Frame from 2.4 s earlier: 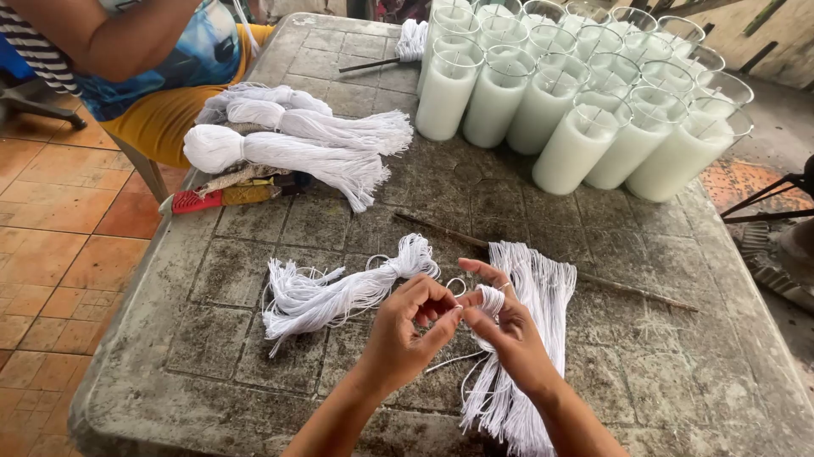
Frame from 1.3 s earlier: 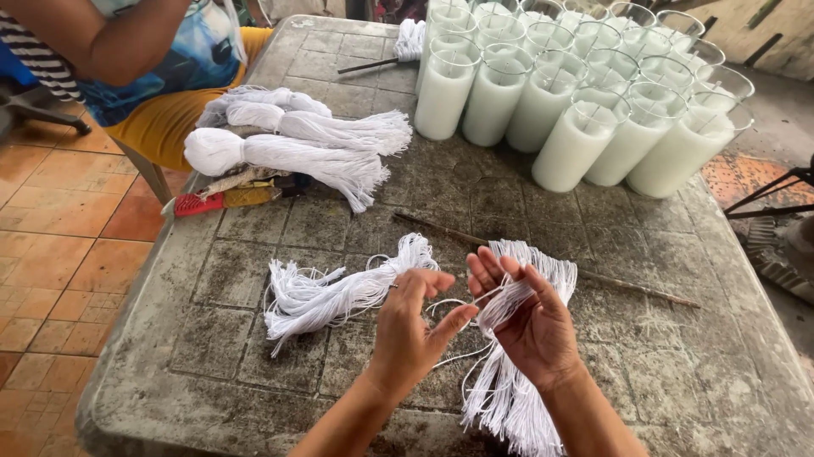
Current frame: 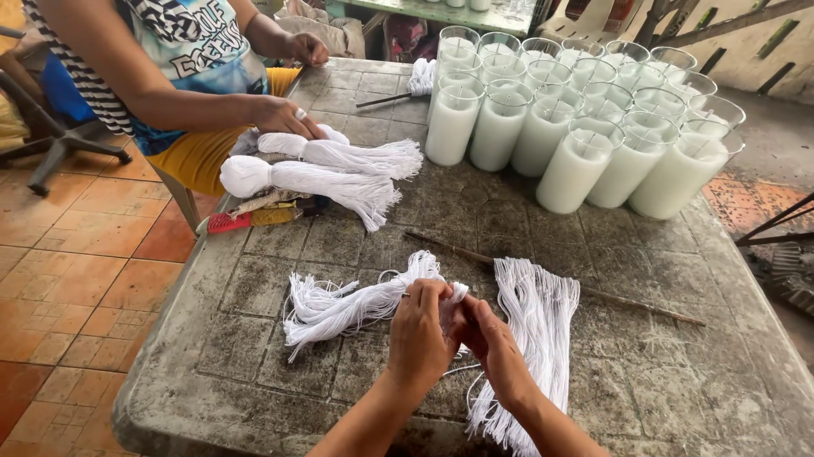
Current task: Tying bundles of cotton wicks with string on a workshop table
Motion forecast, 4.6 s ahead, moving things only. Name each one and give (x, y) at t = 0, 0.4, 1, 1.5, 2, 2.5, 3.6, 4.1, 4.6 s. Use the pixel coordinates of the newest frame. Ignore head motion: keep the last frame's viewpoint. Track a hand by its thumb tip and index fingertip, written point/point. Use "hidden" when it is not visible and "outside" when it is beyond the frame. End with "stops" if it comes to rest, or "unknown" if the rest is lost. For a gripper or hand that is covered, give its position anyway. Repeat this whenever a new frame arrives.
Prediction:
wooden stick draped with white wicks: (537, 324) (537, 324) (521, 326) (519, 340) (520, 341) (515, 332) (524, 333) stops
small looped bunch of white wicks: (453, 305) (416, 329) (398, 320) (399, 328) (396, 327) (483, 316) hidden hidden hidden
left hand: (461, 308)/(446, 296) (405, 288)/(407, 289) (351, 263)/(350, 261) (351, 263)/(349, 258) (347, 267)/(356, 253) (491, 363)/(502, 318) (433, 316)/(431, 304) (440, 318)/(437, 306) (434, 310)/(431, 300)
right hand: (482, 307)/(446, 297) (541, 279)/(545, 260) (537, 294)/(534, 283) (528, 300)/(525, 297) (528, 297)/(524, 293) (518, 288)/(516, 275) (472, 304)/(471, 293) (464, 310)/(467, 302) (504, 296)/(500, 292)

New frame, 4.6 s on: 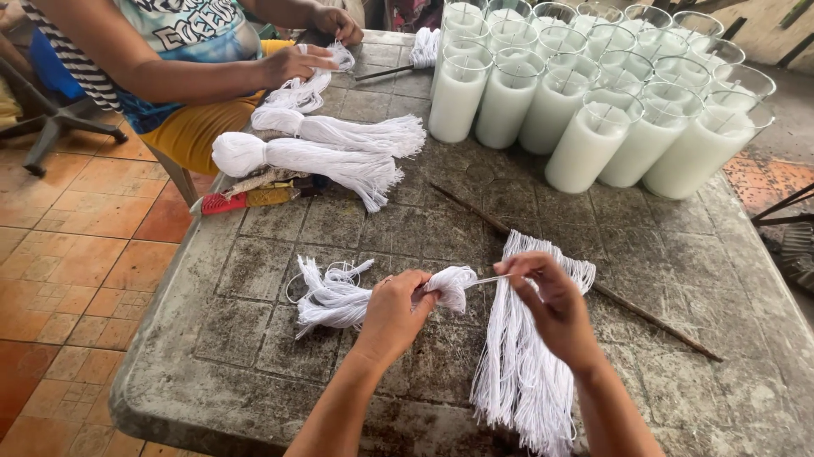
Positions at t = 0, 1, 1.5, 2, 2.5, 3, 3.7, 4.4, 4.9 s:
knotted bundle of white wicks: (366, 302) (345, 293) stops
single white wick strand: (487, 281) (506, 298) (472, 296) (458, 303) (453, 307) (451, 305) (476, 326) (472, 288) (473, 289)
left hand: (438, 295)/(434, 284) (482, 321)/(503, 298) (404, 287)/(405, 279) (437, 318)/(429, 318) (436, 302)/(435, 306) (442, 310)/(436, 299) (449, 328)/(429, 327) (465, 298)/(461, 301) (468, 298)/(459, 297)
right hand: (512, 282)/(508, 278) (532, 280)/(537, 270) (576, 266)/(582, 267) (461, 320)/(451, 293) (457, 308)/(454, 315) (460, 303)/(451, 293) (465, 299)/(459, 301) (472, 299)/(456, 296) (476, 297)/(460, 300)

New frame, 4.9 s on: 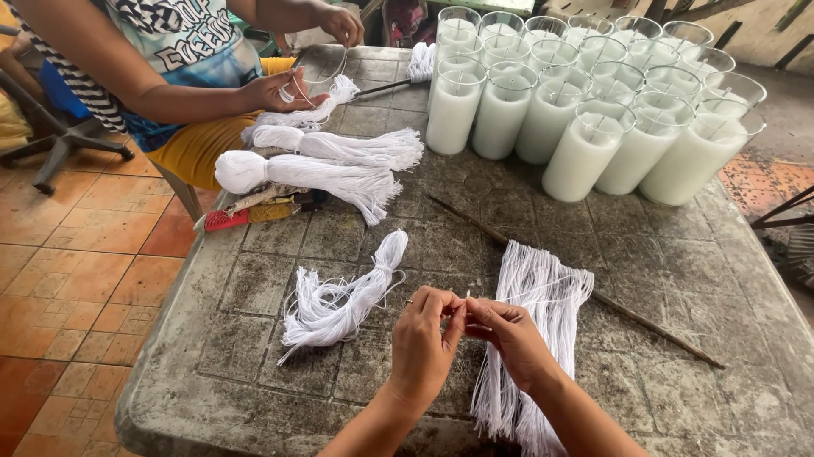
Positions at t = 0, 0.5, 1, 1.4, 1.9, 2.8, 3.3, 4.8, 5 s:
single white wick strand: (468, 298) (466, 303) (476, 295) (478, 311) (470, 316) (460, 314) (495, 329) (478, 323) (467, 326)
left hand: (463, 308)/(454, 307) (467, 315)/(454, 295) (462, 312)/(464, 307) (449, 305)/(452, 304) (469, 326)/(474, 307) (455, 314)/(453, 312) (493, 366)/(490, 376) (476, 322)/(473, 314) (459, 313)/(459, 313)
right hand: (471, 306)/(456, 309) (474, 307)/(469, 312) (465, 314)/(455, 318) (513, 289)/(522, 275) (462, 335)/(458, 323) (458, 329)/(454, 299) (490, 329)/(487, 328) (481, 315)/(480, 314) (468, 327)/(468, 325)

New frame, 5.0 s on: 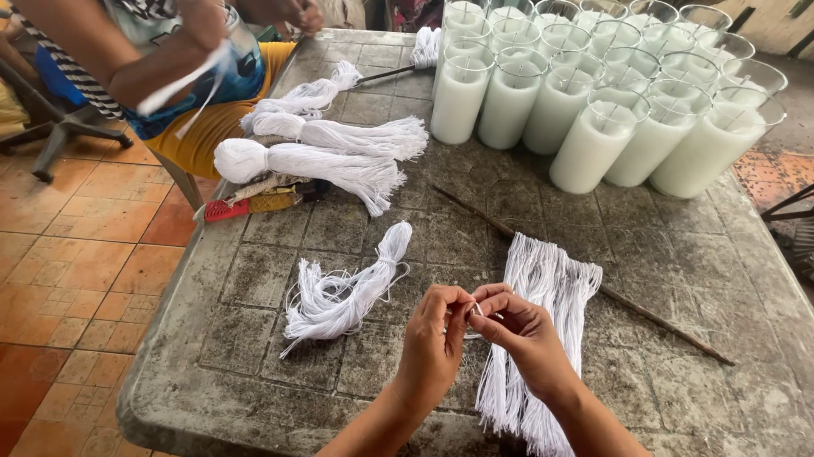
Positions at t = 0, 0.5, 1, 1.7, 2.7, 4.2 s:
single white wick strand: (474, 320) (477, 318) (468, 336) (463, 339) (458, 354) (525, 301)
left hand: (466, 306)/(466, 307) (476, 311)/(479, 302) (463, 305)/(464, 306) (464, 303)/(464, 312) (467, 311)/(464, 322) (488, 316)/(484, 344)
right hand: (476, 320)/(475, 319) (494, 300)/(477, 311) (486, 303)/(487, 322) (478, 310)/(482, 327) (472, 314)/(478, 308) (571, 267)/(534, 255)

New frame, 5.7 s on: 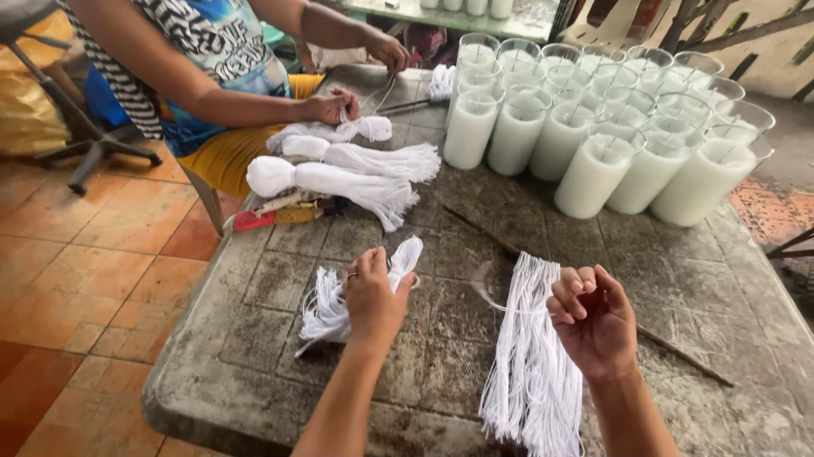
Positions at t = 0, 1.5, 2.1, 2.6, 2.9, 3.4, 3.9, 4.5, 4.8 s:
knotted bundle of white wicks: (356, 294) (379, 287) (394, 292) stops
single white wick strand: hidden (571, 276) (498, 324) (481, 332) (464, 331) (465, 325) (479, 329) (503, 310) (495, 312)
left hand: (413, 277)/(381, 251) (387, 274)/(379, 260) (519, 345)/(519, 289) (432, 308)/(434, 304) (451, 340)/(446, 331) (441, 314)/(440, 305) (444, 364)/(435, 377) (502, 305)/(505, 290) (498, 306)/(511, 282)
right hand: (596, 271)/(592, 291) (718, 288)/(727, 295) (513, 318)/(510, 310) (574, 301)/(579, 265) (468, 340)/(473, 327) (507, 297)/(513, 283) (517, 299)/(517, 301) (506, 308)/(501, 306) (501, 312)/(495, 309)

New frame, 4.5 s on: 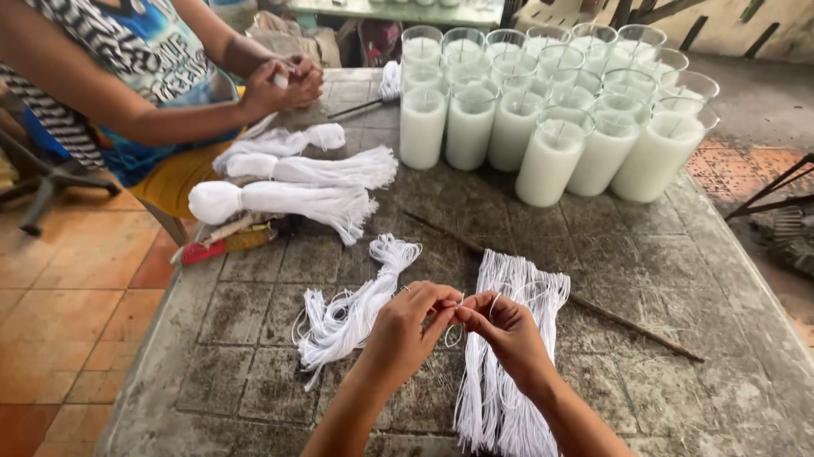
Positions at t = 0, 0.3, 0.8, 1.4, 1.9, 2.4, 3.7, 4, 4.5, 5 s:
single white wick strand: (458, 317) (451, 320) (456, 308) (453, 312) (455, 314) (457, 316) (417, 293) (376, 283) (463, 322) (486, 280)
left hand: (455, 313)/(456, 298) (451, 315)/(459, 289) (463, 308)/(465, 301) (440, 292)/(461, 294) (447, 300)/(455, 303) (451, 301)/(456, 308) (362, 267)/(370, 266) (269, 265)/(274, 259) (448, 317)/(451, 323) (423, 306)/(439, 311)
right hand: (462, 313)/(458, 311) (459, 318)/(454, 314) (465, 314)/(464, 316) (467, 311)/(464, 317) (467, 314)/(466, 318) (462, 319)/(463, 319) (459, 324)/(458, 329) (481, 310)/(479, 308) (437, 327)/(437, 314) (554, 261)/(556, 261)

